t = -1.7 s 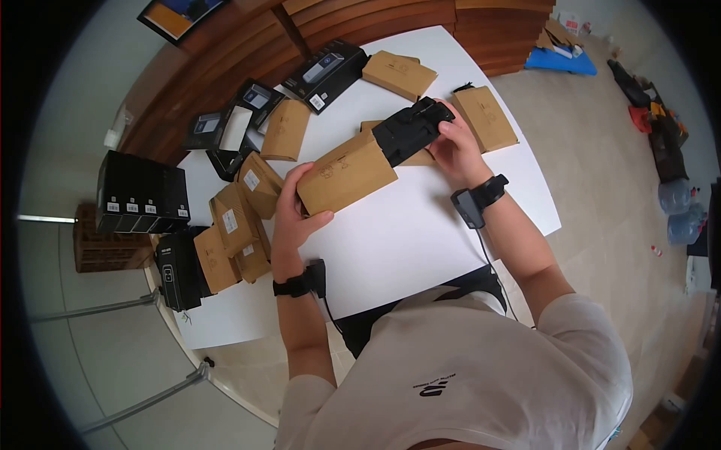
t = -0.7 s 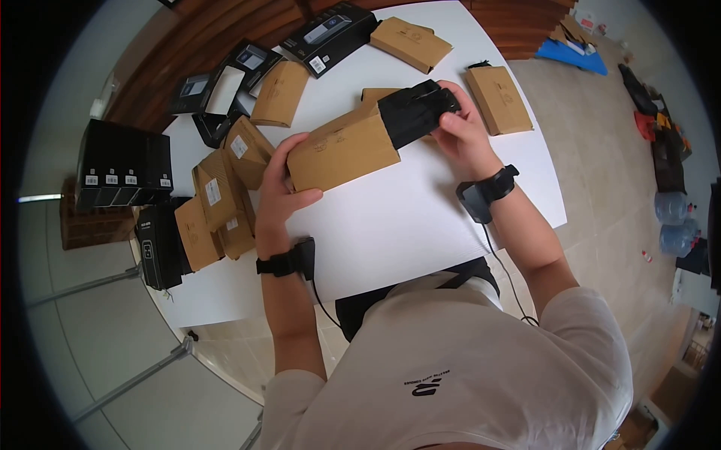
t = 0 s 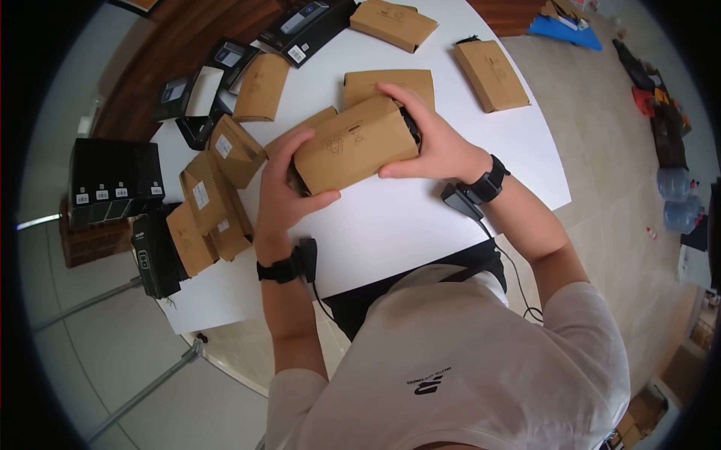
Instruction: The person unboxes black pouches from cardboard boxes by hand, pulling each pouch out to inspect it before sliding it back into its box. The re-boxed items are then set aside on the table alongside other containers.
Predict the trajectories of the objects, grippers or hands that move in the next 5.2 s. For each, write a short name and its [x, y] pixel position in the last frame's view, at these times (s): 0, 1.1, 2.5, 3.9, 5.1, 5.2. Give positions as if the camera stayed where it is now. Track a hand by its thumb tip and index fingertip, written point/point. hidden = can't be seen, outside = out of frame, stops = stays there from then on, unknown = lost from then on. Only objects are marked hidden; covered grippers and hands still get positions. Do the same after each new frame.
brown cardboard box with open flap: [355, 145] [372, 194] stops
black pouch: [412, 127] [420, 166] stops
brown cardboard box: [300, 130] [314, 144] [327, 144] [322, 147] [319, 152] [318, 151]
black pouch: hidden [347, 120] [383, 117] [392, 113] hidden hidden
left hand: [332, 197]/[311, 134] [312, 175]/[290, 131] [327, 180]/[302, 130] [321, 184]/[302, 131] [316, 178]/[297, 131] [317, 176]/[297, 131]
right hand: [384, 175]/[375, 90] [386, 148]/[377, 122] [387, 144]/[381, 96] [410, 105]/[395, 82] [419, 89]/[440, 97] [419, 90]/[432, 92]

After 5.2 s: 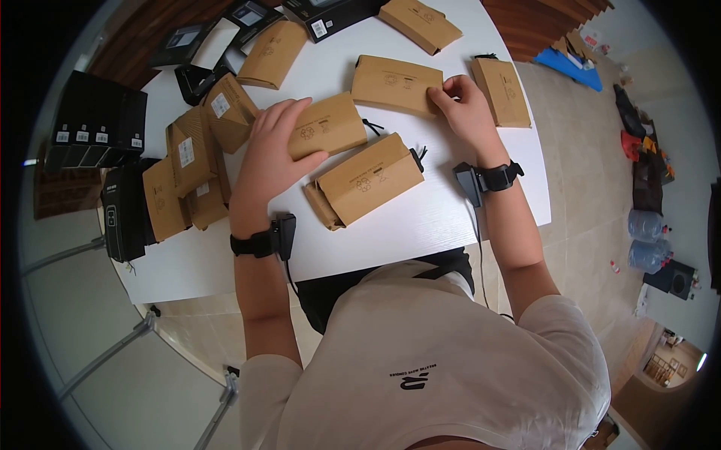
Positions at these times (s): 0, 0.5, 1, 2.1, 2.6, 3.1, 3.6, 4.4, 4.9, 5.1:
brown cardboard box: [323, 127] [322, 127] [340, 153] stops
brown cardboard box: [397, 85] [410, 56] [351, 121] [352, 122] [341, 110] [345, 112] [329, 112] [325, 115] [331, 118] [337, 116]
black pouch with strap: hidden hidden hidden hidden [402, 97] [403, 88] [431, 76] [441, 74] [413, 87] [406, 91]
left hand: [318, 152]/[309, 101] [318, 147]/[304, 95] [329, 164]/[319, 98] [338, 167]/[317, 97] [332, 147]/[304, 90] [333, 145]/[306, 88] [323, 144]/[294, 89] [328, 145]/[302, 89] stops
right hand: [434, 90]/[445, 95] [451, 81]/[455, 60] [410, 113]/[403, 96] [390, 139]/[378, 115] [413, 106]/[398, 83] [401, 103]/[395, 83] [458, 70]/[443, 55] [466, 75]/[449, 57] [416, 97]/[413, 79] [402, 113]/[402, 82]

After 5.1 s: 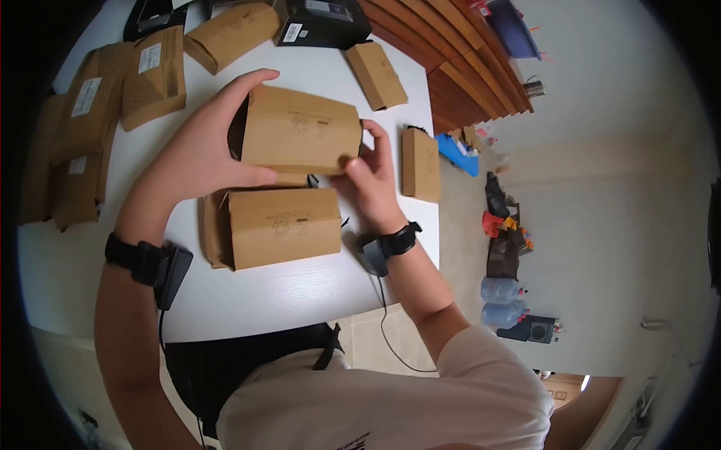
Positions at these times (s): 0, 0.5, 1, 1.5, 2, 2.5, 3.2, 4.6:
brown cardboard box: [284, 180] [284, 180] [280, 170] [276, 161] [272, 153] [285, 146] [291, 141] [288, 141]
black pouch: hidden hidden hidden hidden hidden [331, 157] [349, 144] [372, 138]
brown cardboard box: [302, 130] [310, 137] [312, 141] [319, 142] [334, 109] [333, 92] stops
black pouch with strap: [362, 135] [364, 140] [360, 150] hidden hidden hidden hidden hidden
left hand: [264, 170]/[274, 77] [264, 178]/[285, 90] [266, 176]/[285, 95] [270, 184]/[289, 90] [249, 182]/[267, 120] [249, 179]/[278, 118] [263, 177]/[288, 115] [264, 173]/[285, 109]
right hand: [352, 157]/[356, 125] [361, 150]/[349, 123] [366, 138]/[361, 134] [350, 155]/[347, 130] [359, 137]/[364, 122] [342, 159]/[335, 152] [386, 146]/[375, 141] [418, 141]/[405, 128]

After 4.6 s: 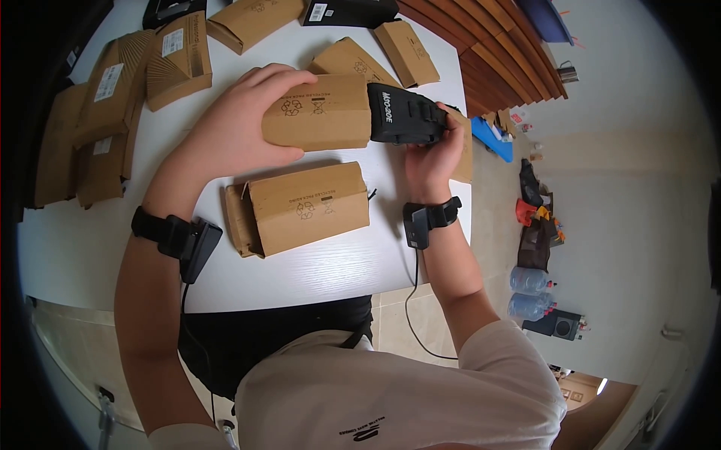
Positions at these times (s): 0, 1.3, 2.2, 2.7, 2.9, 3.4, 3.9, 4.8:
brown cardboard box with open flap: [306, 208] [308, 209] [342, 199] [349, 122] [345, 125] [339, 124] [339, 111] [341, 96]
black pouch: hidden hidden hidden hidden hidden hidden [409, 122] [454, 105]
brown cardboard box: [317, 112] [308, 130] [307, 127] hidden hidden hidden [321, 156] [321, 156]
black pouch: [404, 115] [358, 139] [358, 132] hidden hidden hidden hidden hidden
left hand: [292, 145]/[312, 82] [280, 162]/[305, 102] [283, 154]/[302, 101] [303, 158]/[320, 66] [291, 162]/[314, 75] [294, 158]/[309, 81] [297, 148]/[306, 72] [304, 138]/[302, 57]
right hand: [451, 118]/[437, 104] [354, 193]/[373, 197] [396, 166]/[406, 175] [413, 124]/[412, 138] [409, 129]/[397, 122] [382, 136]/[374, 123] [420, 114]/[411, 115] [468, 123]/[460, 124]

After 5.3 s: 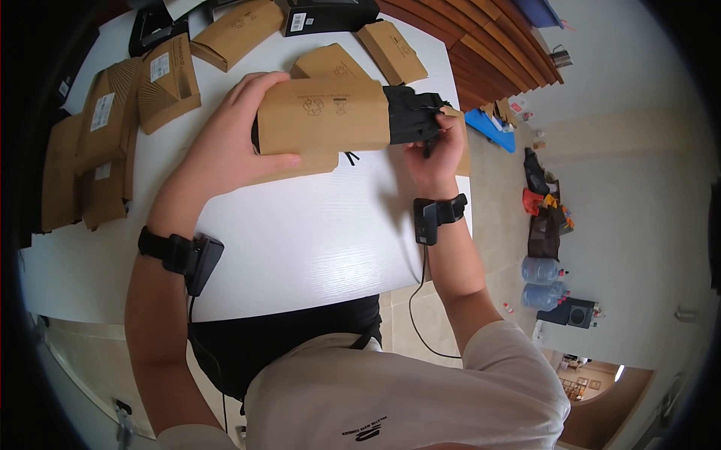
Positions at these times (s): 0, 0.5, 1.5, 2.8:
brown cardboard box with open flap: [323, 115] [321, 120] [388, 84] [312, 136]
black pouch: [413, 115] hidden hidden [354, 136]
brown cardboard box: [306, 165] [306, 165] [317, 159] [331, 179]
black pouch: hidden hidden [352, 163] [356, 190]
left hand: [291, 155]/[286, 78] [288, 158]/[288, 85] [281, 197]/[308, 126] [285, 174]/[315, 101]
right hand: [444, 114]/[433, 106] [377, 126]/[356, 116] [439, 110]/[423, 105] [361, 149]/[355, 139]

